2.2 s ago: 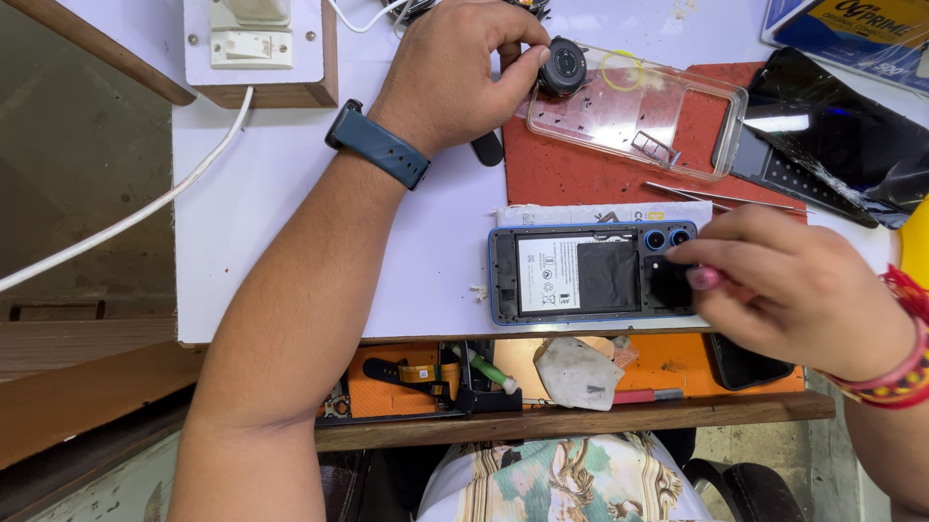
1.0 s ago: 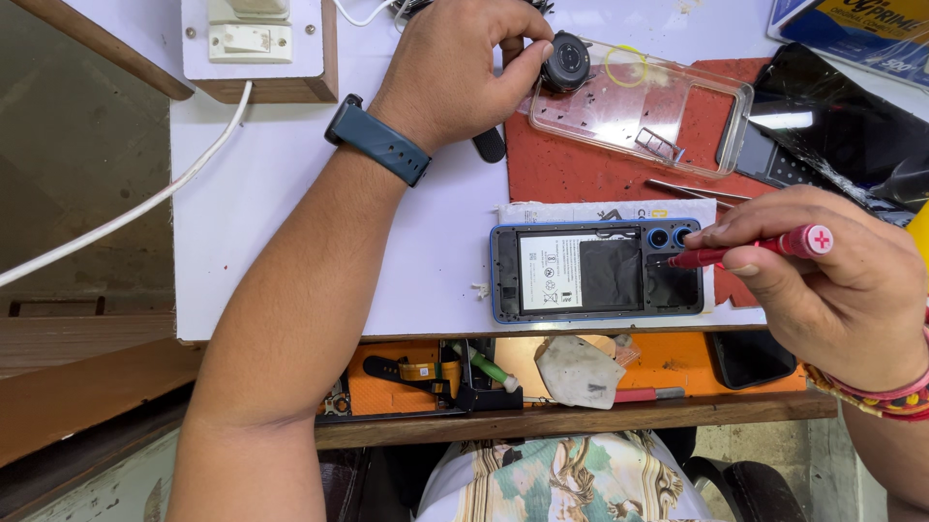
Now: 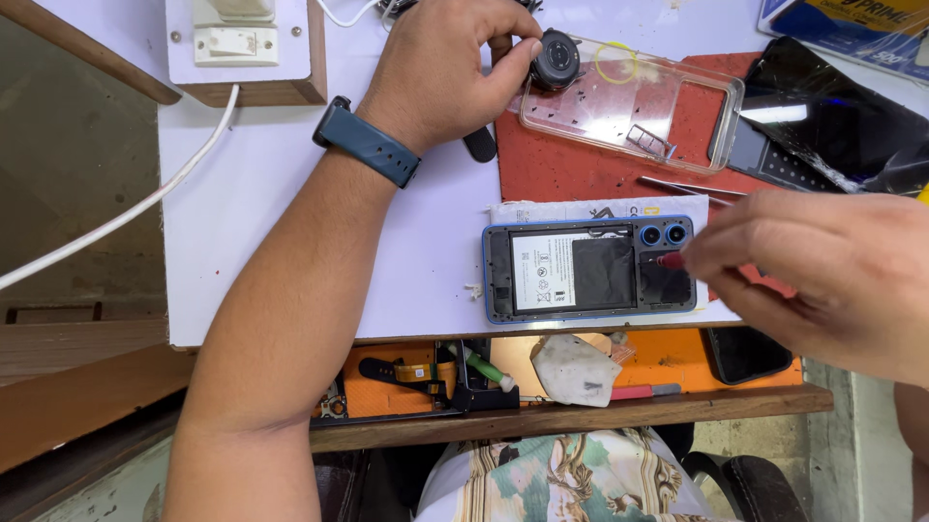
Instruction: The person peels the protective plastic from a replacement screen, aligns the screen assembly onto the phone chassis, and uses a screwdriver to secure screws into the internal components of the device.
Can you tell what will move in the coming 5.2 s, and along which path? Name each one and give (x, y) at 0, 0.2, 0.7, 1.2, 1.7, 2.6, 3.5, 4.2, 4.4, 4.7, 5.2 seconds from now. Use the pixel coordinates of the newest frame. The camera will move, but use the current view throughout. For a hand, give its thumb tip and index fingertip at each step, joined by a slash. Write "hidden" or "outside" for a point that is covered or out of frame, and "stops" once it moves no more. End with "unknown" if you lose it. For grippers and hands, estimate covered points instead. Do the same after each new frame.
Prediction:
red precision screwdriver: (694, 260) (709, 254) (694, 260) (714, 240) (667, 99) (670, 307) (772, 335) (742, 324) (740, 325) (724, 305) (709, 302)
right hand: (700, 280)/(700, 249) (690, 277)/(696, 237) (685, 279)/(697, 260) (696, 263)/(691, 222) (657, 115)/(664, 96) (658, 316)/(653, 296) (742, 341)/(749, 304) (717, 331)/(719, 309) (713, 339)/(723, 300) (712, 330)/(726, 296) (695, 327)/(697, 285)

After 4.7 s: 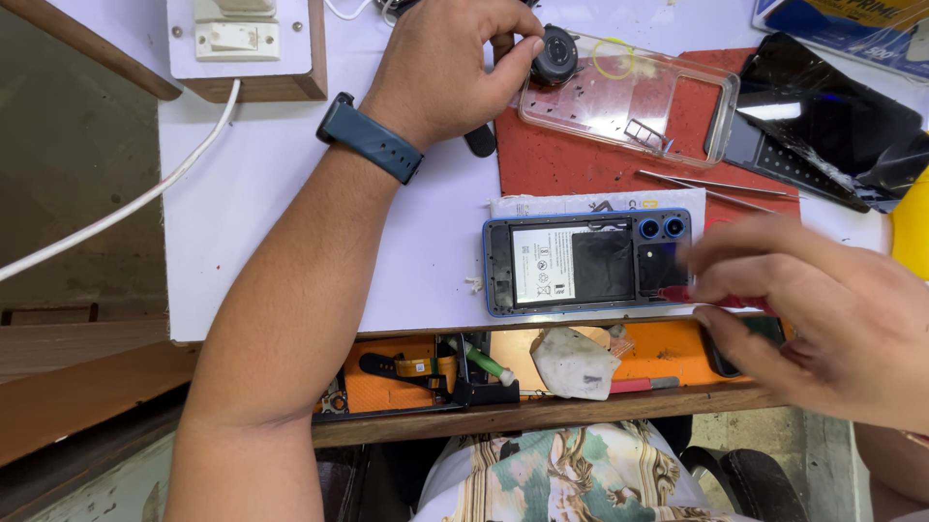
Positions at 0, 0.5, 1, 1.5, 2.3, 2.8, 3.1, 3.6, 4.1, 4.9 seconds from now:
red precision screwdriver: (718, 297) (704, 294) (707, 287) (707, 290) (639, 120) (683, 140) (723, 233) (711, 253) (709, 275) (765, 231)
right hand: (707, 322)/(720, 288) (691, 319)/(691, 278) (683, 314)/(686, 268) (694, 324)/(695, 277) (628, 141)/(624, 122) (667, 164)/(688, 148) (690, 249)/(693, 229) (690, 257)/(674, 235) (688, 275)/(674, 249) (761, 226)/(768, 218)

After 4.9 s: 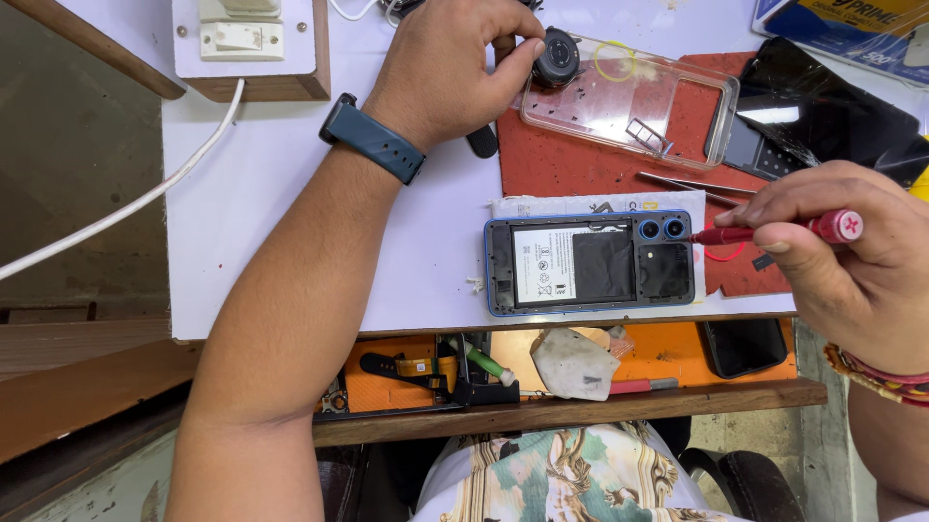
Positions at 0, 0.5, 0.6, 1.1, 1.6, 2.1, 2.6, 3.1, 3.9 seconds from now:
red precision screwdriver: (769, 232) (759, 229) (760, 225) (762, 217) (756, 222) (746, 219) (753, 227) (622, 81) (671, 153)
round black smartwatch body: (557, 57) (558, 56) (558, 57) (559, 61) (541, 30) (473, 20) hidden hidden hidden
black smartwatch with strap: (483, 141) (483, 141) (483, 141) (483, 141) (483, 141) (445, 142) (387, 20) stops
left hand: (534, 46)/(534, 40) (536, 47)/(537, 39) (537, 51)/(538, 37) (549, 97)/(556, 39) (537, 61)/(544, 7) (485, 37)/(470, 2) (512, 49)/(510, 2) (520, 57)/(526, 38) (522, 44)/(522, 28)
right hand: (766, 227)/(773, 219) (751, 241)/(756, 218) (748, 238)/(753, 215) (715, 224)/(719, 203) (715, 242)/(724, 213) (717, 237)/(734, 206) (729, 244)/(718, 219) (600, 106)/(603, 66) (666, 174)/(671, 153)

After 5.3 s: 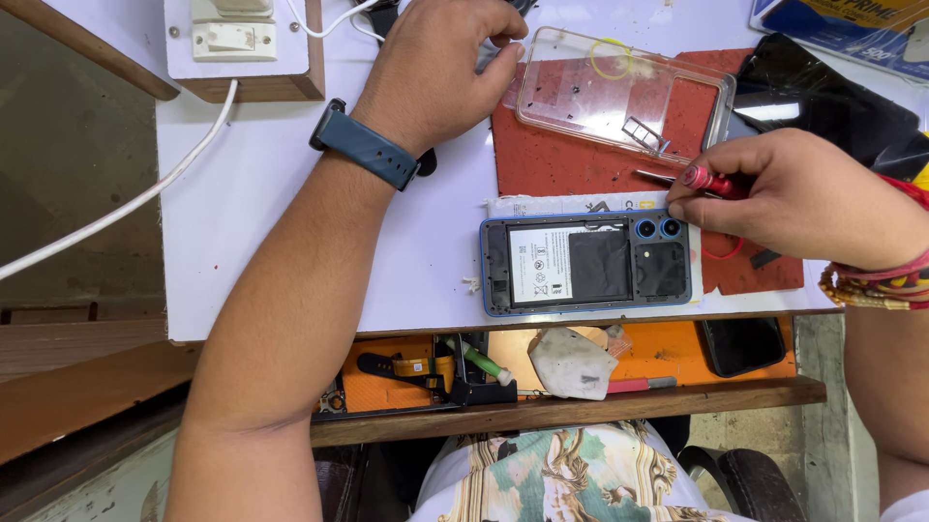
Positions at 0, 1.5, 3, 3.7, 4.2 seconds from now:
red precision screwdriver: (708, 181) (785, 197) (773, 203) (762, 198) (785, 193)
left hand: (516, 46)/(517, 32) (518, 47)/(520, 36) (516, 49)/(518, 36) (544, 83)/(548, 74) (544, 73)/(548, 62)
right hand: (681, 212)/(680, 213) (781, 193)/(777, 185) (758, 208)/(757, 192) (740, 215)/(766, 175) (730, 201)/(758, 166)

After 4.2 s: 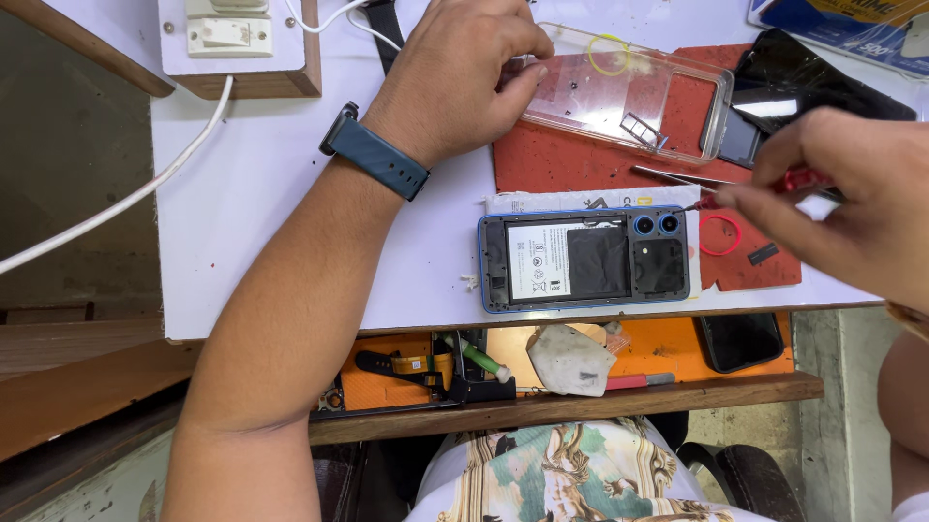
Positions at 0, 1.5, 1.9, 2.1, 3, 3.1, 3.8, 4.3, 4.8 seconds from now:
red precision screwdriver: (777, 184) (584, 106) (586, 98) (627, 93) (657, 117) (690, 185) (723, 292) (723, 308) (802, 288)
left hand: (537, 69)/(540, 58) (522, 49)/(521, 39) (521, 46)/(524, 36) (523, 48)/(525, 38) (520, 51)/(522, 43) stops
right hand: (723, 194)/(750, 159) (582, 121)/(575, 106) (586, 117)/(592, 95) (616, 109)/(614, 92) (649, 135)/(663, 124) (679, 198)/(692, 181) (708, 292)/(697, 271) (709, 304)/(700, 278) (822, 286)/(812, 283)

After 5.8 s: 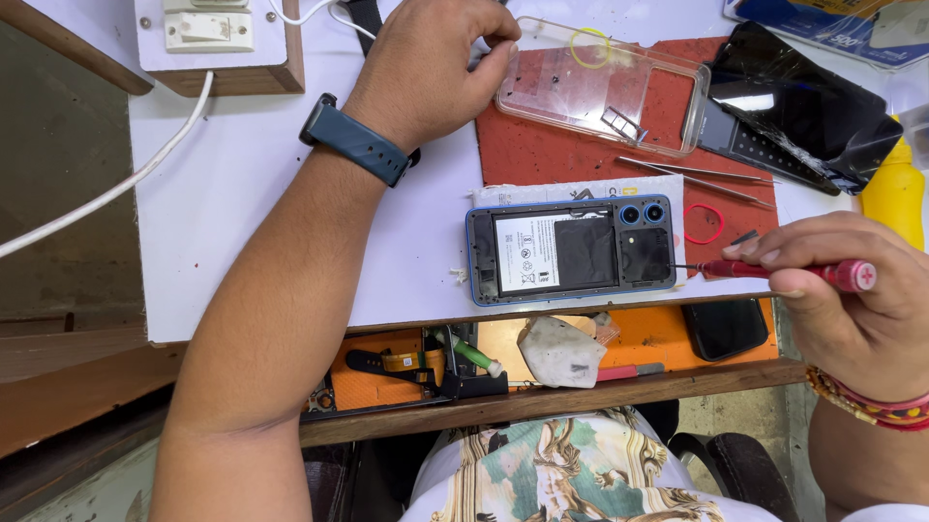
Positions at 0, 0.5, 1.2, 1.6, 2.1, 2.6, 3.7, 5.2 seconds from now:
red precision screwdriver: (777, 271) (770, 278) (768, 264) (782, 249) (779, 248) (779, 244) hidden hidden
left hand: (508, 47)/(509, 39) (509, 45)/(510, 37) (511, 49)/(510, 41) (515, 47)/(516, 40) (513, 47)/(516, 39) (525, 55)/(524, 45) (618, 109)/(602, 106) (561, 49)/(578, 30)
right hand: (782, 272)/(783, 268) (767, 283)/(768, 268) (743, 277)/(765, 255) (721, 263)/(745, 241) (721, 265)/(751, 237) (724, 265)/(744, 241) (693, 162)/(698, 143) (676, 236)/(675, 218)

